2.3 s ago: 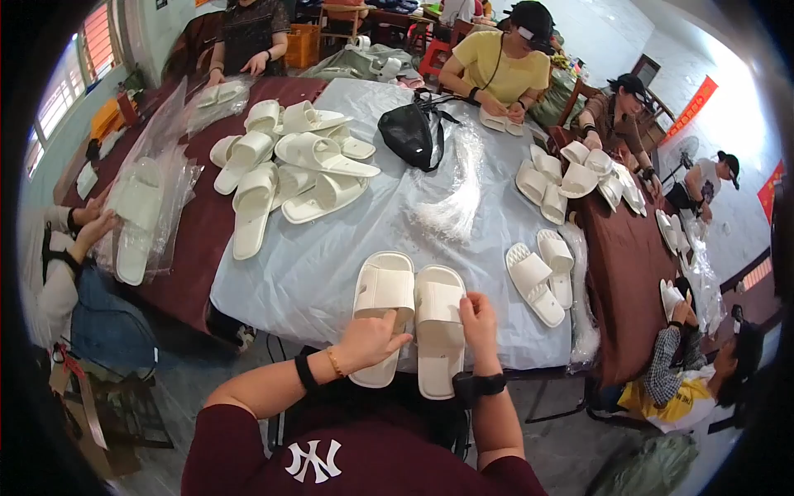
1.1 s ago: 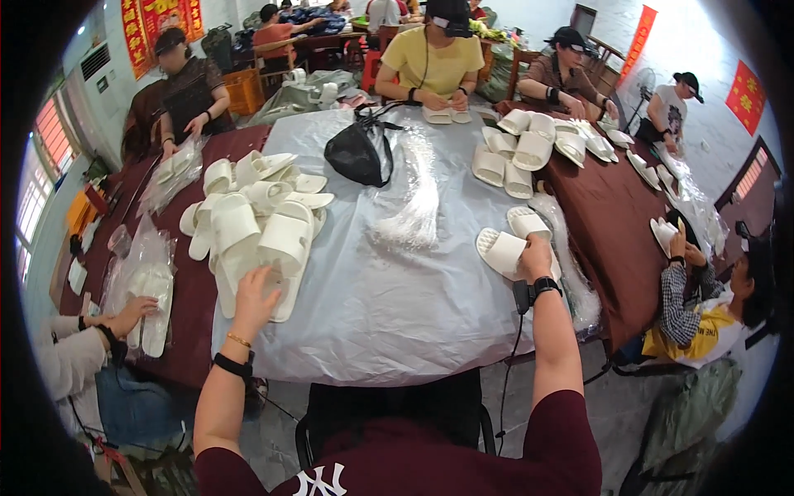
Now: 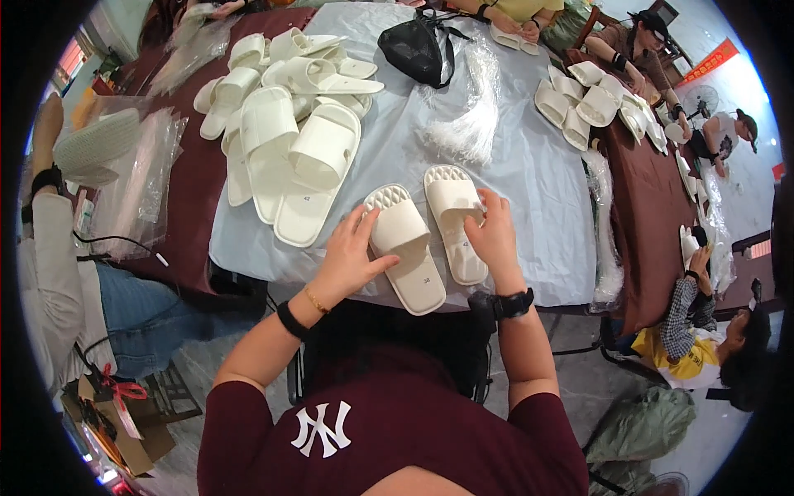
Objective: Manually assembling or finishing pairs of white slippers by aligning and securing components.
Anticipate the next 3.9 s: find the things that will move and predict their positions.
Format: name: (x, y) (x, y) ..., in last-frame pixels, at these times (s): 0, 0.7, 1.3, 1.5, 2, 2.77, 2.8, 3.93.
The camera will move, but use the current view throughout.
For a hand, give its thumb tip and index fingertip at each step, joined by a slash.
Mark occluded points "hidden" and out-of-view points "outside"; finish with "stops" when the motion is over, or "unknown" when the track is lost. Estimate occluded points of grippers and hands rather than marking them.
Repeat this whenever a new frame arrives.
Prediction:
white massage slipper: (457, 221) (457, 243) stops
thin clear plastic tie: hidden (478, 180) (487, 199) (454, 271) (437, 292) (409, 236) (408, 236) (414, 225)
left hand: (390, 254)/(376, 210) (393, 243)/(380, 204) (405, 256)/(402, 219) (432, 280)/(449, 259) (426, 298)/(433, 300) (379, 210)/(383, 198) (380, 209)/(383, 197) (413, 199)/(404, 198)
right hand: (474, 213)/(483, 188) (492, 195)/(488, 177) (491, 213)/(484, 207) (463, 282)/(453, 281) (449, 292)/(443, 279) (439, 282)/(443, 287) (437, 280)/(440, 285) (414, 250)/(416, 253)

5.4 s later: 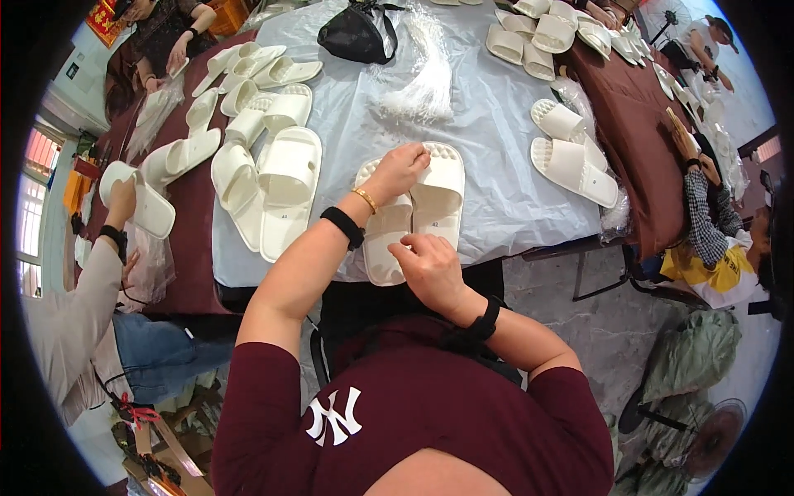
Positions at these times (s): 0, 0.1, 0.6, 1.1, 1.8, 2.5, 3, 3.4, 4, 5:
thin clear plastic tie: (413, 198) (415, 198) (431, 187) (427, 179) (438, 186) (433, 181) (421, 178) (426, 178) (431, 177) (423, 153)
left hand: (427, 157)/(425, 157) (427, 157)/(425, 157) (427, 163)/(424, 170) (416, 152)/(412, 155) (432, 170)/(434, 175) (422, 159)/(423, 160) (406, 147)/(409, 152) (417, 150)/(416, 155) (422, 155)/(420, 159) (409, 147)/(415, 146)
right hand: (406, 260)/(396, 249) (410, 250)/(403, 243) (437, 220)/(437, 214) (439, 217)/(439, 211) (439, 216)/(440, 212) (444, 219)/(442, 211) (444, 218)/(442, 209) (444, 219)/(442, 213) (443, 219)/(443, 216) (456, 179)/(456, 161)

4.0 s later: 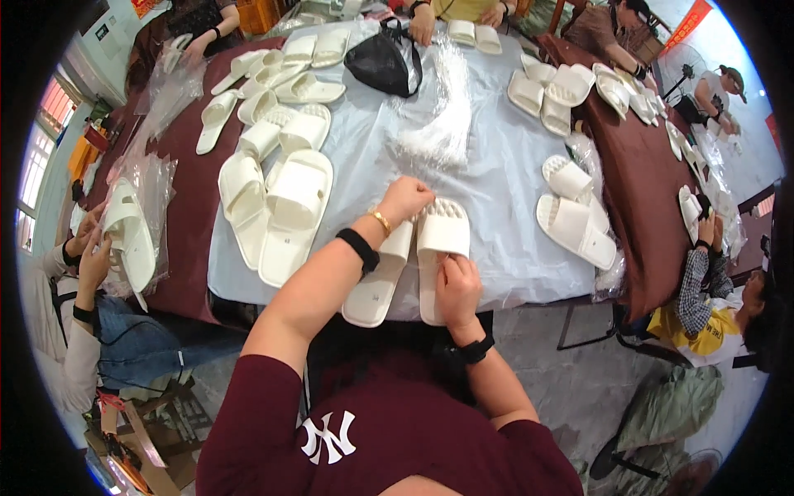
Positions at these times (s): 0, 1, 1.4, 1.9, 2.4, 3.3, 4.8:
thin clear plastic tie: (438, 223) (435, 200) (423, 199) (420, 203) (420, 204) (420, 209) (422, 211)
left hand: (431, 199)/(429, 202) (422, 193)/(427, 191) (416, 199)/(422, 196) (414, 199)/(418, 196) (414, 201)/(418, 197) (414, 206)/(417, 207) (420, 213)/(420, 212)
right hand: (444, 266)/(444, 263) (463, 231)/(465, 213) (427, 207)/(425, 197) (427, 208)/(426, 204) (427, 210)/(427, 207) (425, 212)/(424, 211) (426, 216)/(424, 216)

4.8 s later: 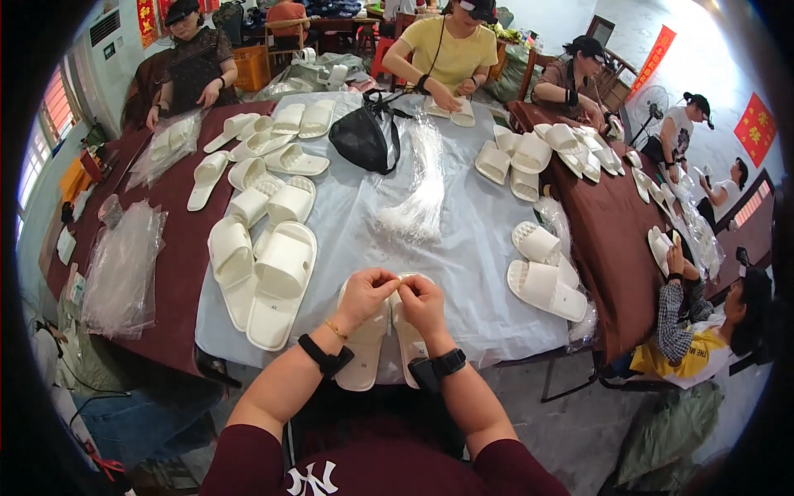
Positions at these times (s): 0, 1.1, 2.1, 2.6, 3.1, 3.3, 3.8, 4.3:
left hand: (396, 283)/(396, 282) (398, 285)/(398, 283) (397, 288)/(398, 286) (397, 282)/(398, 280) (395, 283)/(393, 282) (392, 283)/(390, 282) (389, 284)/(390, 287) (375, 314)/(369, 296)
right hand: (401, 286)/(400, 286) (404, 287)/(402, 286) (404, 290)/(403, 293) (401, 283)/(399, 286) (399, 285)/(399, 284) (395, 286)/(395, 285) (395, 290)/(395, 287) (540, 240)/(517, 226)

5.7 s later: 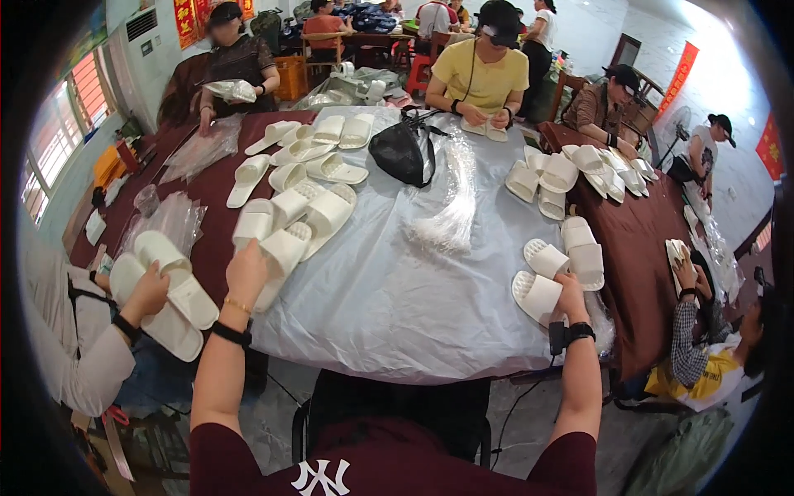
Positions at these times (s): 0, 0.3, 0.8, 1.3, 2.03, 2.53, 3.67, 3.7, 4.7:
white massage slipper: (252, 233) (240, 247) stops
white massage slipper: (283, 257) (272, 256) (269, 267) stops
white massage slipper: (542, 301) (537, 293) (396, 314) (390, 326) stops
white massage slipper: (550, 263) (551, 263) (441, 296) (435, 321) stops
thin clear plastic tie: hidden hidden hidden hidden (454, 251) (416, 319) (393, 312) (391, 311) (405, 292)
left hand: (262, 257)/(257, 243) (274, 275)/(266, 256) (386, 332)/(372, 295) (373, 322)/(373, 296) (364, 338)/(365, 318) (410, 335)/(412, 318) (375, 291)/(370, 284) (375, 290)/(370, 285) (375, 250)/(376, 254)
right hand: (552, 289)/(554, 279) (550, 283)/(550, 277) (468, 297)/(478, 274) (461, 317)/(460, 290) (469, 275)/(457, 260) (442, 339)/(423, 320) (410, 335)/(416, 344) (404, 331)/(410, 340) (438, 331)/(440, 332)

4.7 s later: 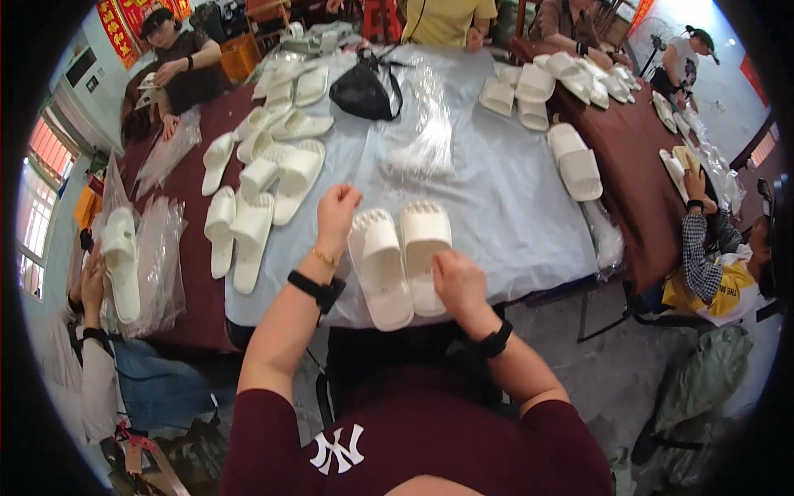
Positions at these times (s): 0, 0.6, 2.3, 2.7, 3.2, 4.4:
thin clear plastic tie: (395, 228) (401, 260) (435, 228) (440, 229) (438, 207) (417, 210)
left hand: (355, 192)/(358, 196) (407, 212)/(403, 213) (441, 215)/(437, 213) (450, 213)/(449, 215) (429, 202)/(429, 202) (409, 209)/(414, 205)
right hand: (437, 262)/(439, 263) (394, 318)/(396, 318) (434, 269)/(432, 264) (433, 266)/(427, 257) (456, 220)/(453, 207) (423, 215)/(420, 217)

